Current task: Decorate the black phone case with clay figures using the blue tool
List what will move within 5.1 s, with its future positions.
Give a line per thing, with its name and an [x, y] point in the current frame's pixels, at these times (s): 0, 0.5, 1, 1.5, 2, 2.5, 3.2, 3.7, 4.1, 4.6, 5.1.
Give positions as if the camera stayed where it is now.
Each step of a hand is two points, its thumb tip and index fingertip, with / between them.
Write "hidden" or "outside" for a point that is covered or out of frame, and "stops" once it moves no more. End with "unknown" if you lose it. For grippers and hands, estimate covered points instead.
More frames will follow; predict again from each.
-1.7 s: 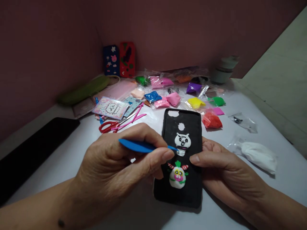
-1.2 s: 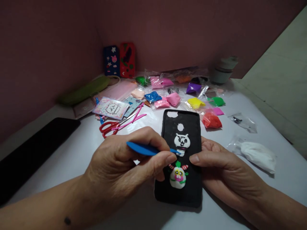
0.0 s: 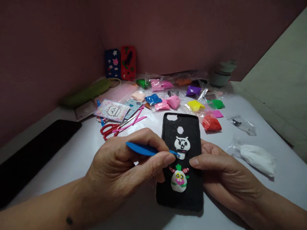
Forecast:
blue sculpting tool: [152, 151] [151, 152] [153, 154] [151, 152] [150, 153] [151, 153] [151, 155] [152, 156] [153, 160] [157, 161] [156, 161]
left hand: [170, 154]/[172, 166] [168, 155]/[170, 165] [169, 158]/[169, 165] [167, 156]/[169, 167] [169, 157]/[171, 168] [170, 156]/[172, 167] [167, 157]/[171, 165] [168, 158]/[169, 165] [171, 163]/[173, 168] [175, 164]/[176, 170] [174, 166]/[174, 168]

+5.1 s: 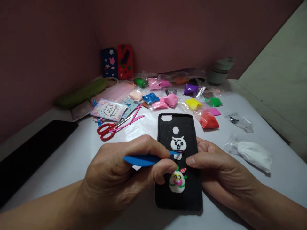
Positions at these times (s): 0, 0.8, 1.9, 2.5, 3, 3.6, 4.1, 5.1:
left hand: [170, 165]/[170, 167] [170, 166]/[170, 165] [170, 168]/[170, 170] [170, 169]/[170, 173] [167, 166]/[165, 170] [169, 165]/[166, 172] [168, 164]/[165, 168] [165, 163]/[160, 171]

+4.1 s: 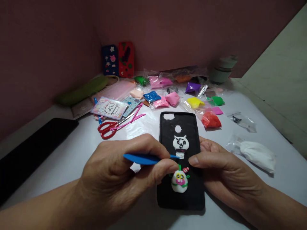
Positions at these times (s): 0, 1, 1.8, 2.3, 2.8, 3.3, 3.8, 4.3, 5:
blue sculpting tool: [151, 158] [150, 157] [150, 159] [149, 157] [147, 155] [149, 153] [155, 155] [158, 164] [164, 185]
left hand: [171, 163]/[167, 168] [168, 162]/[163, 170] [168, 164]/[163, 170] [168, 161]/[163, 169] [171, 156]/[165, 166] [166, 155]/[167, 162] [173, 160]/[173, 164] [181, 168]/[176, 168] [172, 185]/[177, 190]
right hand: [191, 165]/[180, 141] [190, 165]/[179, 142] [189, 162]/[179, 141] [190, 166]/[179, 142] [190, 164]/[178, 140] [189, 160]/[176, 138] stops

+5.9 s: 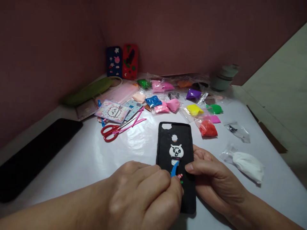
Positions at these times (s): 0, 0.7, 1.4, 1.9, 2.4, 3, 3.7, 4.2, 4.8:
blue sculpting tool: [167, 193] [164, 194] [162, 195] [160, 194] [161, 194] [160, 194] [161, 194] [162, 195] [149, 163]
left hand: [170, 205]/[180, 194] [164, 204]/[181, 189] [164, 196]/[179, 186] [163, 192]/[169, 200] [163, 192]/[173, 195] [162, 195]/[173, 197] unknown

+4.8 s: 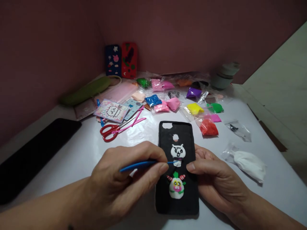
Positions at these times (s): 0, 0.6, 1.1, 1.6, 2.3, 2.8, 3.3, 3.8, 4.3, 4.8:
blue sculpting tool: [149, 164] [154, 159] stops
left hand: [161, 168]/[166, 172] [168, 162]/[168, 170] [168, 160]/[168, 168] [167, 161]/[170, 170] [166, 163]/[169, 169] [166, 163]/[168, 170] [168, 162]/[169, 169] [168, 163]/[170, 171] [168, 163]/[169, 171] [166, 160]/[167, 169]

